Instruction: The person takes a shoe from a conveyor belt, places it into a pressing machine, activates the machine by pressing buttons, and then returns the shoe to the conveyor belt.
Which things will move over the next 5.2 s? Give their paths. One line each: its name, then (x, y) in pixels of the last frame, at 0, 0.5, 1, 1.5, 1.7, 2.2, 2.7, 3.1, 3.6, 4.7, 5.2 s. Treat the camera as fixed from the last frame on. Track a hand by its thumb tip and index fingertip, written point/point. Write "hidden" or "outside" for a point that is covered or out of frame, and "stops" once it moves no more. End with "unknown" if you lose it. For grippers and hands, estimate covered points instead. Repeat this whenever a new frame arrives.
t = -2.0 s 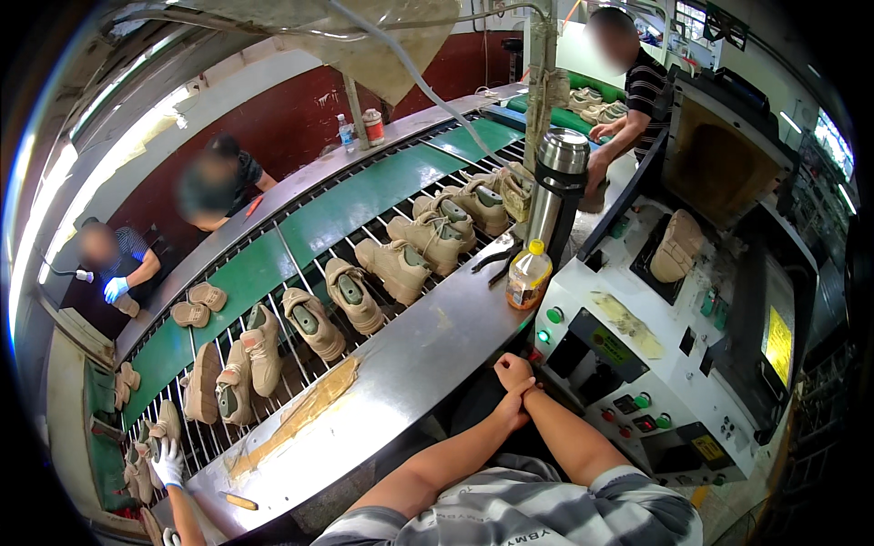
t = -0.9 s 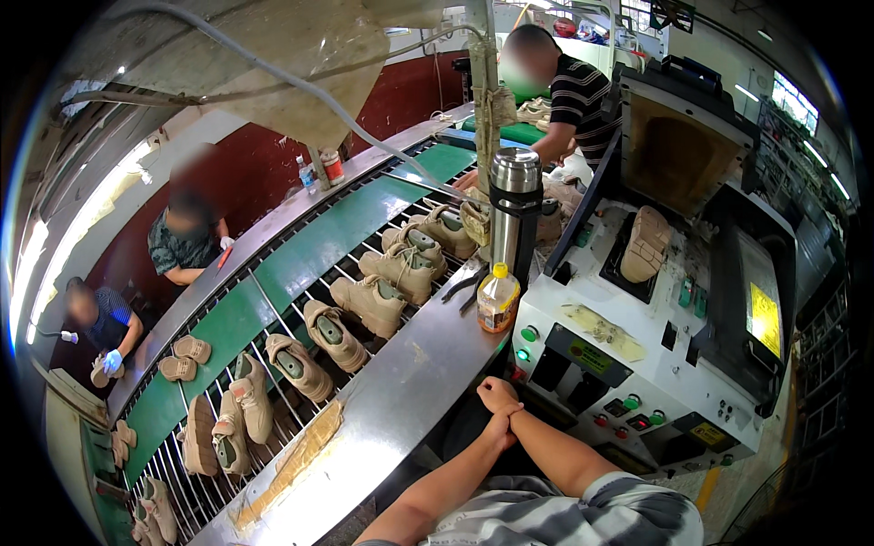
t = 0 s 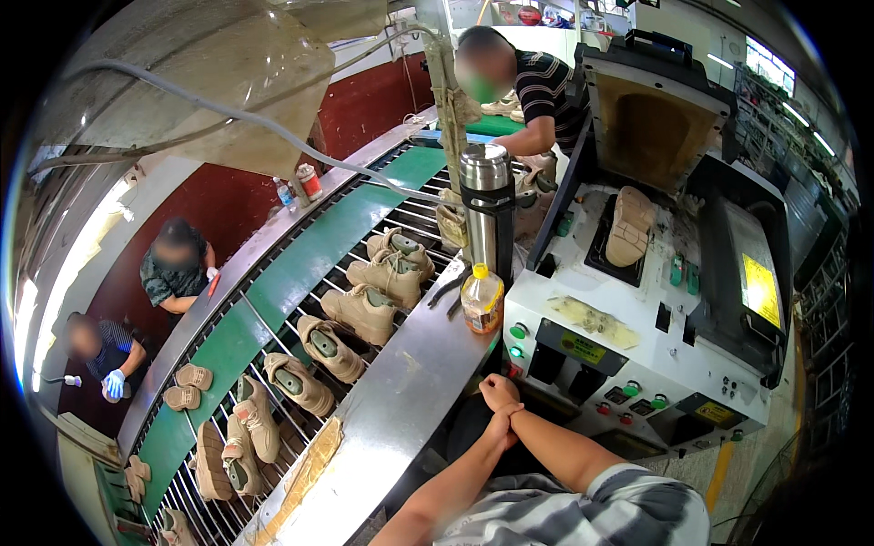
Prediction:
beige sneaker with green last: (630, 227) (630, 227) (630, 227) (630, 227) (630, 227) (630, 227) (630, 227) (630, 227) (626, 237) (610, 261) (322, 471)
left hand: (520, 402)/(528, 404) (516, 404)/(523, 402) (522, 407)/(529, 408) (519, 407)/(527, 406) (515, 405)/(522, 405) (518, 405)/(525, 403) (523, 406)/(531, 406) (526, 422)/(528, 410) (361, 490)/(361, 489) (390, 473)/(386, 467) (348, 490)/(317, 485)
right hand: (483, 383)/(485, 386) (477, 394)/(480, 394) (485, 383)/(487, 387) (480, 388)/(483, 390) (473, 391)/(476, 393) (476, 392)/(480, 394) (488, 382)/(490, 385) (528, 353)/(530, 354) (608, 213)/(626, 192) (586, 296)/(587, 285) (382, 477)/(365, 468)

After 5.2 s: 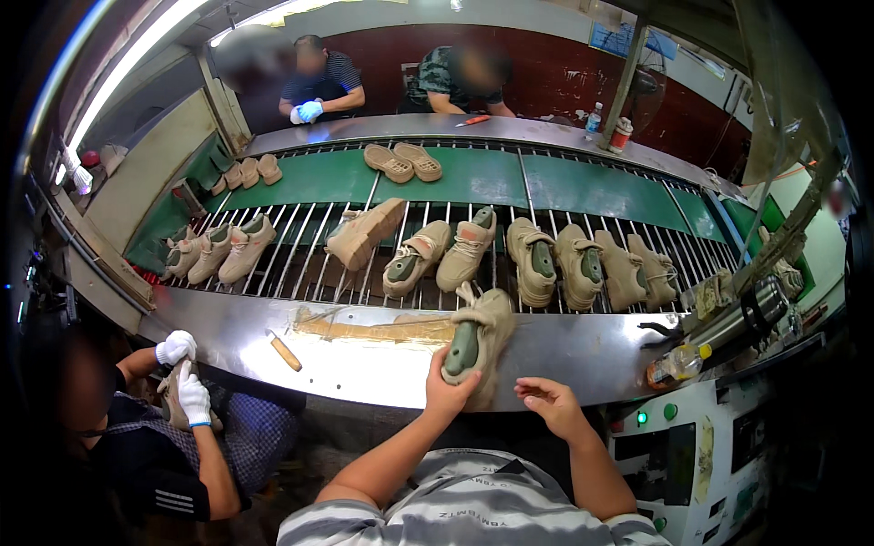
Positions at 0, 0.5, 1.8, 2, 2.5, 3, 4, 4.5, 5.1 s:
beige sneaker with green last: (365, 233) (365, 233) (462, 312) (602, 385) (611, 463) (614, 467) (657, 478) (778, 441) (765, 434)
left hand: (482, 379)/(459, 348) (383, 295)/(376, 270) (416, 340)/(457, 329) (525, 420)/(541, 400) (621, 435)/(622, 438) (592, 443)/(600, 433) (581, 400)/(583, 399) (547, 399)/(547, 401) (560, 400)/(566, 405)
right hand: (526, 401)/(520, 381) (555, 408)/(554, 401) (542, 391)/(544, 357) (626, 416)/(609, 376) (630, 473)/(608, 442) (638, 478)/(612, 448) (671, 499)/(663, 473) (787, 434)/(794, 441) (763, 427)/(773, 441)

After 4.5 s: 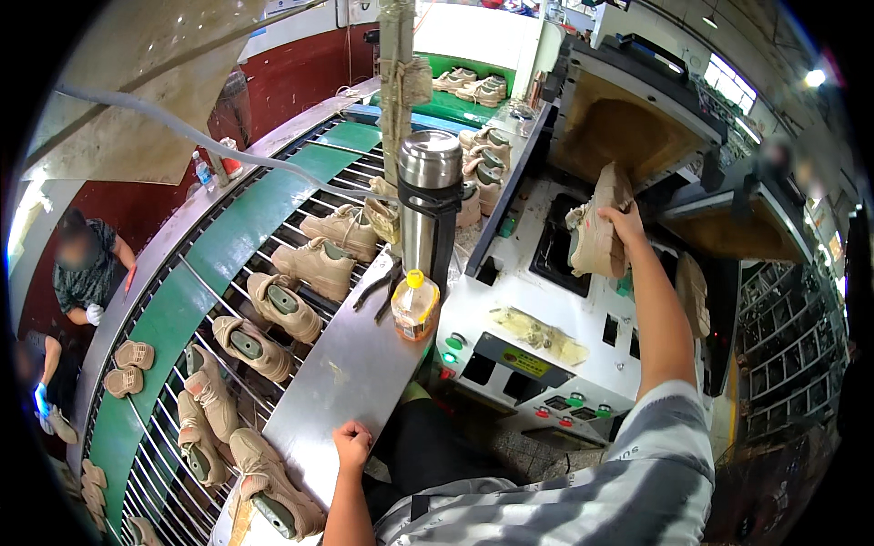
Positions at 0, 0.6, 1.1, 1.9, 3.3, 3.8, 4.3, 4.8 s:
beige sneaker with green last: (601, 221) (580, 230) stops
beige sneaker with green last: (692, 293) (692, 293) (692, 293) (728, 341) (305, 414) stops
left hand: (364, 435)/(365, 438) (369, 428)/(377, 426) (463, 370)/(451, 343) (366, 426)/(373, 411) (273, 408)/(267, 394) (352, 387)/(354, 380) (366, 388)/(365, 385) (344, 383)/(343, 378)
right hand: (603, 211)/(619, 201) (569, 232)/(596, 224) (673, 307)/(690, 294) (705, 345)/(719, 349) (337, 509)/(332, 503) (346, 530)/(342, 534) (340, 543)/outside outside

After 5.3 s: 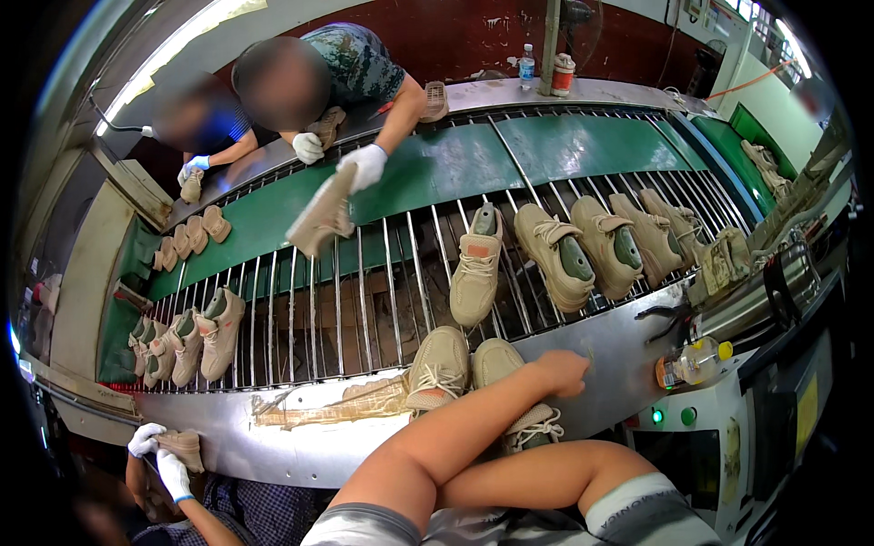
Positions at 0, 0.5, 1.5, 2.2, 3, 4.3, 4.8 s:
beige sneaker with green last: (438, 371) (438, 371) (438, 371) (432, 375) (439, 278) stops
beige sneaker with green last: (515, 393) (515, 393) (515, 393) (512, 398) (491, 275) (500, 264) (500, 264)
beige sneaker with green last: (182, 449) (182, 449) (182, 449) (182, 449) (182, 449) (331, 379) (676, 499)
left hand: (577, 386)/(575, 376) (576, 385)/(576, 373) (585, 366)/(587, 356) (456, 436)/(408, 409) (389, 334)/(360, 305) (303, 403)/(328, 387) (592, 489)/(601, 465)
right hand: (405, 516)/(395, 515) (402, 517)/(392, 515) (403, 514)/(392, 510) (508, 461)/(552, 420) (506, 339)/(521, 307) (556, 430)/(568, 401) (671, 484)/(654, 446)

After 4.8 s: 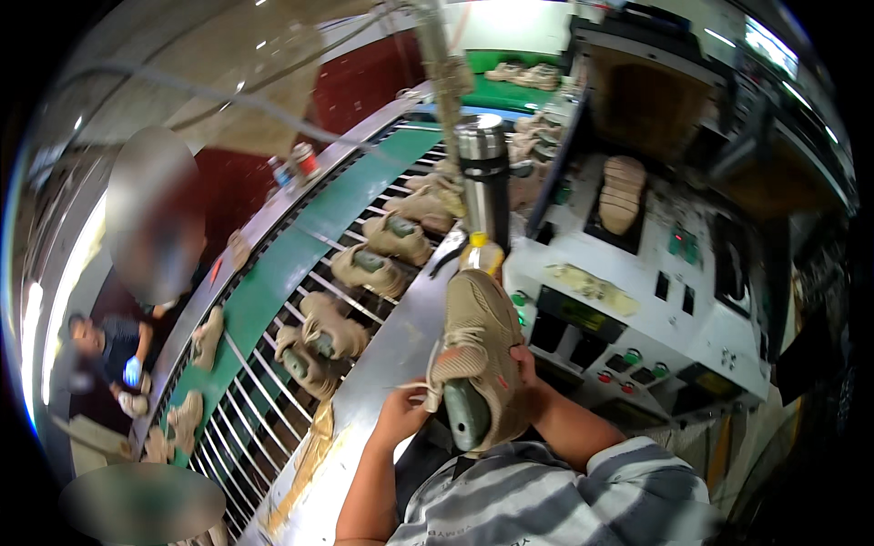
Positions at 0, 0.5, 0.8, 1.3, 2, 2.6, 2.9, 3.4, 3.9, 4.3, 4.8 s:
beige sneaker with green last: (481, 359) (558, 355) (556, 356) (556, 365) (555, 375) (616, 379) (741, 305) (747, 252) (751, 249) (750, 257) (750, 257)
left hand: (440, 401)/(441, 383) (501, 393)/(504, 375) (491, 398)/(504, 379) (507, 399)/(514, 376) (514, 391)/(503, 385) (527, 369)/(531, 368) (519, 402)/(518, 402) (515, 395)/(514, 396) (559, 402)/(556, 405) (655, 387)/(653, 390) (450, 395)/(449, 379)
right hand: (511, 353)/(471, 342) (579, 347)/(533, 339) (579, 347)/(532, 341) (578, 353)/(533, 348) (564, 370)/(526, 363) (614, 390)/(600, 362) (739, 317)/(754, 292) (738, 235)/(757, 222) (743, 293)/(754, 277) (745, 408)/(738, 416) (615, 314)/(623, 298)

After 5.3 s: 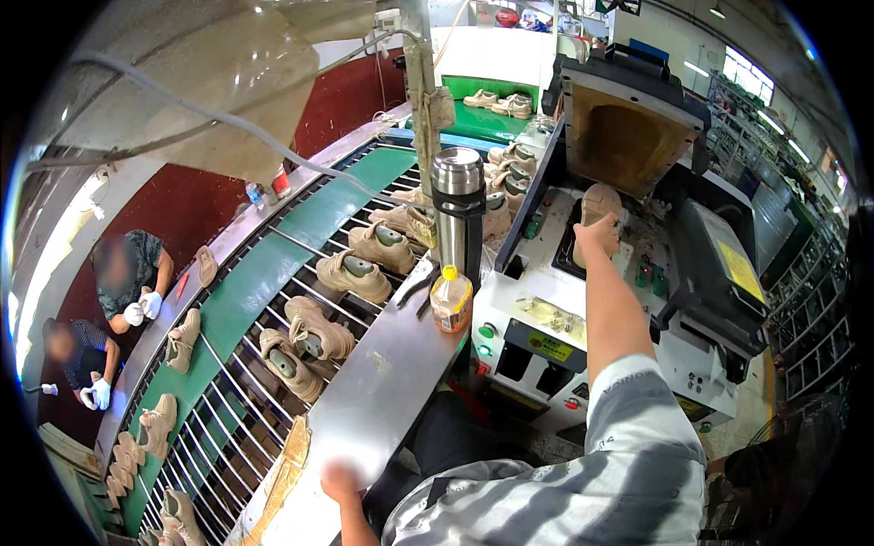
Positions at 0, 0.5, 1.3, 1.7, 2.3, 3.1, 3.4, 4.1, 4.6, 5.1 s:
beige sneaker with green last: (597, 222) (599, 308) (252, 394) (272, 382) (276, 372) stops
beige sneaker with green last: (158, 425) (158, 425) (158, 425) (158, 425) (171, 405) (189, 396) (226, 411) (616, 410) (590, 359) (606, 218)
left hand: (340, 465)/(339, 468) (377, 451)/(376, 443) (248, 392)/(242, 383) (269, 369)/(257, 374) (165, 430)/(144, 418) (200, 421)/(188, 433) (243, 445)/(231, 451) (542, 418)/(533, 409) (505, 373)/(520, 380) (499, 382)/(501, 384)
right hand: (577, 226)/(614, 216) (558, 330)/(564, 314) (416, 443)/(403, 424) (407, 438)/(401, 428) (393, 440)/(396, 438) (387, 431)/(390, 430) (388, 432)/(387, 426) (577, 406)/(558, 392) (597, 355)/(571, 343) (612, 207)/(630, 204)

